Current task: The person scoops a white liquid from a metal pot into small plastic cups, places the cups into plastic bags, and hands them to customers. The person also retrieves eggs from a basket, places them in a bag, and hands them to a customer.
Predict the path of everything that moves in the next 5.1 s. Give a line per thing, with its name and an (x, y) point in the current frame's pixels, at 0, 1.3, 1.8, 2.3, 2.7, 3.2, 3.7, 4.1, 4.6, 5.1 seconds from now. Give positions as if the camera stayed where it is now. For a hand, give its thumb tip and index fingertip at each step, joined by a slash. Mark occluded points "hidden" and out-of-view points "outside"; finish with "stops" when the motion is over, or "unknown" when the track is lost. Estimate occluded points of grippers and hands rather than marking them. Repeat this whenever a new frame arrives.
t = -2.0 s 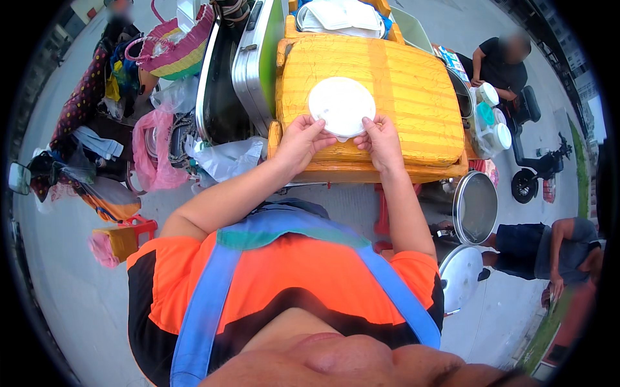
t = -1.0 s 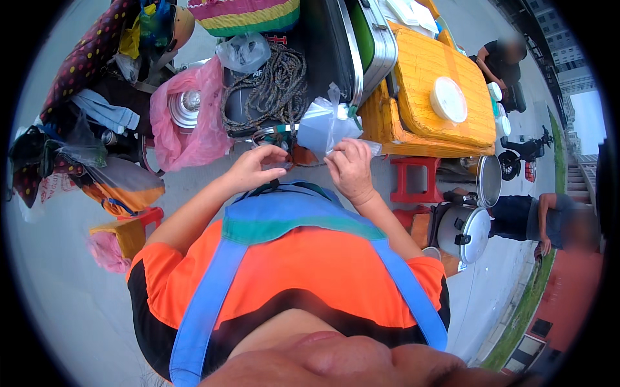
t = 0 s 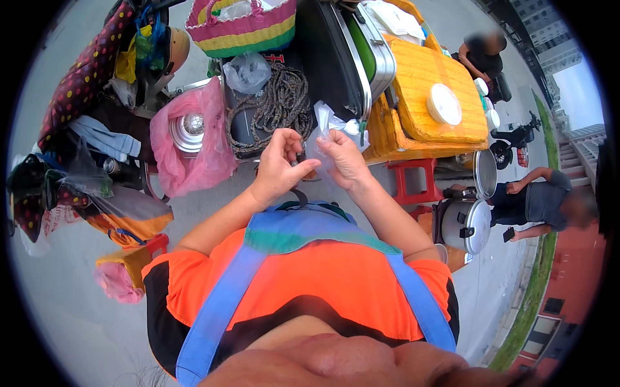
round plastic cup with white lid: (445, 104) (445, 104) (436, 102) (453, 72) (440, 90) stops
clear plastic carry bag: (325, 140) (428, 159) (442, 147) (432, 117) (418, 97) (427, 98) (435, 92) stops
white foam takeaway box: (407, 23) (407, 23) (407, 23) (407, 23) (407, 23) (407, 23) (409, 21) (394, 20) (478, 45) (486, 82)
left hand: (311, 159)/(297, 137) (420, 121)/(429, 124) (440, 151)/(437, 133) (433, 107)/(428, 104) (418, 85)/(416, 86) (437, 97)/(441, 92) (429, 97)/(429, 94) (420, 108)/(419, 101) (428, 113)/(430, 92) (407, 104)/(402, 105)
right hand: (318, 138)/(322, 144) (470, 174)/(460, 150) (449, 102)/(439, 100) (465, 74)/(453, 70) (452, 87)/(439, 87) (444, 95)/(434, 94) (417, 30)/(417, 36) (398, 22)/(398, 25) (478, 51)/(475, 50) (486, 88)/(485, 91)

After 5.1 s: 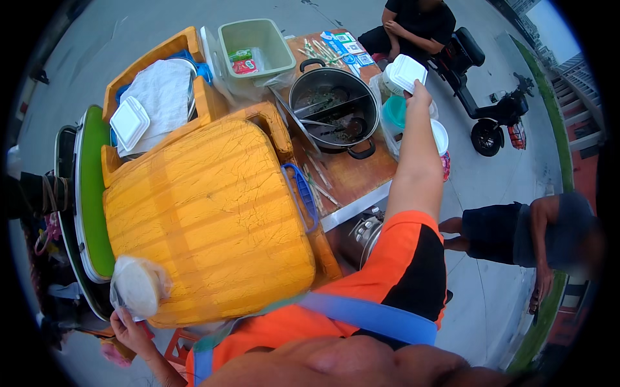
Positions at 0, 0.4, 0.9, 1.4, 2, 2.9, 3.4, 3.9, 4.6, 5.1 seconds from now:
clear plastic carry bag: (139, 286) (139, 286) (139, 286) (137, 284) (152, 278) (134, 292) stops
left hand: (120, 307)/(121, 306) (118, 312)/(114, 311) (127, 314)/(128, 312) (141, 310)/(142, 308) (120, 297)/(127, 295) (103, 332)/(101, 324) (102, 323)/(99, 315) (111, 357)/(108, 350) (102, 340)/(98, 332) (85, 256)/(79, 252)
right hand: (418, 81)/(419, 85) (415, 80)/(415, 84) (344, 102)/(343, 94) (197, 229)/(187, 220) (180, 273)/(179, 270) (267, 264)/(269, 240) (367, 172)/(359, 147) (357, 152)/(349, 130) (341, 112)/(345, 96) (78, 327)/(69, 317)

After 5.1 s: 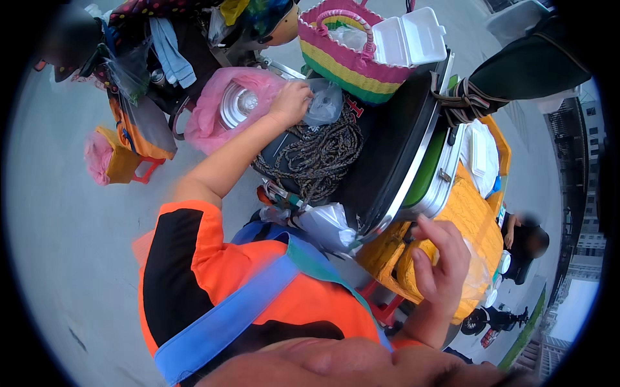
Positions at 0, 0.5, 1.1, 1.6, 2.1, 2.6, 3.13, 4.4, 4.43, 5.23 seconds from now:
round plastic cup with white lid: (472, 271) (472, 271) (472, 271) (472, 271) (472, 271) (472, 271) (472, 271) (447, 258) (445, 257) (438, 255)
clear plastic carry bag: (473, 271) (473, 271) (473, 271) (473, 271) (463, 275) (465, 277) (472, 279) (454, 266) (452, 264) (458, 267)
left hand: (309, 102)/(307, 89) (298, 99)/(299, 101) (306, 103)/(307, 104) (319, 103)/(326, 80) (471, 266)/(478, 261) (470, 260)/(472, 258) (468, 284)/(490, 261) (439, 270)/(437, 269) (433, 270)/(431, 269) (473, 251)/(467, 250)
right hand: (414, 245)/(418, 216) (324, 106)/(328, 108) (326, 108)/(327, 114) (471, 280)/(479, 273) (475, 289)/(474, 284) (467, 277)/(477, 271) (491, 281)/(494, 275) (471, 256)/(470, 259) (469, 256)/(468, 259) (467, 255)/(461, 260)

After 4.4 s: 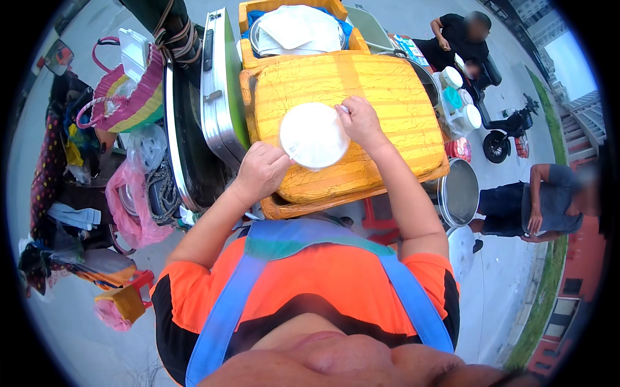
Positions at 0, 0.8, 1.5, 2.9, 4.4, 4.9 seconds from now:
clear plastic carry bag: (314, 135) (311, 133) (324, 136) (322, 133) (333, 131) (328, 129)
left hand: (292, 163)/(284, 165) (298, 107)/(296, 111) (321, 128)/(315, 128) (315, 136)/(315, 129) (324, 116)/(326, 112) (332, 111)/(331, 101)
right hand: (337, 108)/(342, 111) (310, 114)/(315, 124) (348, 116)/(337, 122) (328, 118)/(325, 114) (342, 116)/(346, 103) (345, 109)/(346, 102)

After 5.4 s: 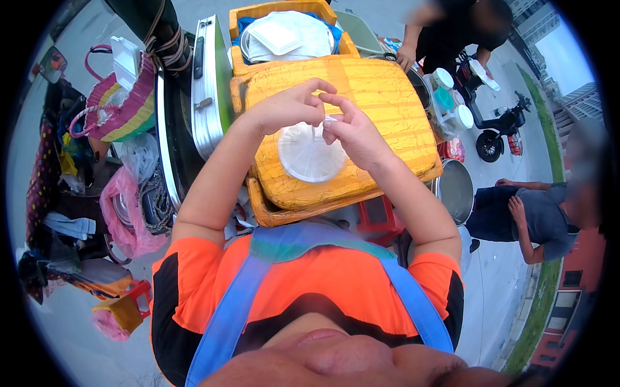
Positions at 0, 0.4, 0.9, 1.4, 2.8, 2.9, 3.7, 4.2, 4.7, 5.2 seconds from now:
round plastic cup with white lid: (312, 150) (347, 141) (448, 186) (495, 232) (525, 192) (525, 192) (525, 192) (525, 192) (525, 192) hidden
clear plastic carry bag: (313, 146) (348, 141) (461, 190) (505, 231) (526, 192) (526, 192) (526, 192) (526, 192) (526, 192) hidden
white round jar lid: (465, 116) (465, 116) (465, 116) (465, 116) (465, 116) (465, 116) (461, 119) (423, 134) stops
left hand: (324, 120)/(331, 94) (318, 121)/(333, 116) (434, 173)/(437, 161) (487, 232)/(487, 229) (448, 145)/(452, 141) (452, 139)/(455, 135) (440, 133)/(441, 128) (442, 135)/(443, 129) stops
right hand: (323, 124)/(320, 102) (373, 92)/(377, 64) (490, 173)/(483, 155) (516, 226)/(514, 216) (482, 168)/(489, 161) (479, 152)/(486, 145) (465, 122)/(466, 122) (437, 118)/(439, 120) (435, 76)/(439, 77) (438, 74)/(444, 75)

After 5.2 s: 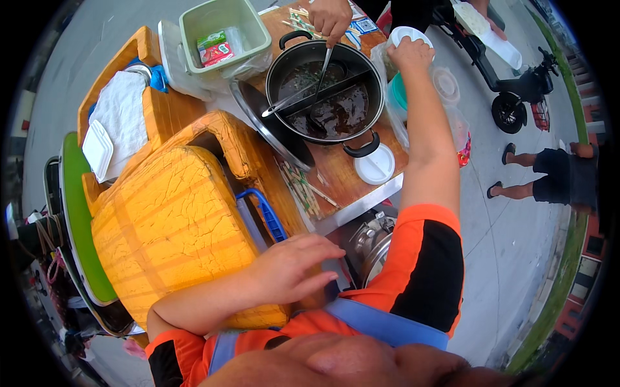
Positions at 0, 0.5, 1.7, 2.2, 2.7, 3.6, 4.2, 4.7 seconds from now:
white round jar lid: (410, 43) (339, 194) (325, 201) stops
left hand: (332, 276)/(341, 252) (332, 267)/(342, 248) (141, 261)/(136, 247) (125, 239)/(118, 228) (137, 235)/(123, 220) unknown
right hand: (394, 42)/(409, 41) (337, 216)/(343, 198) (129, 272)/(120, 259) (140, 241)/(131, 227) (208, 211)/(266, 174) (304, 146)/(358, 115) (281, 137)/(323, 106) (369, 284)/(411, 287)

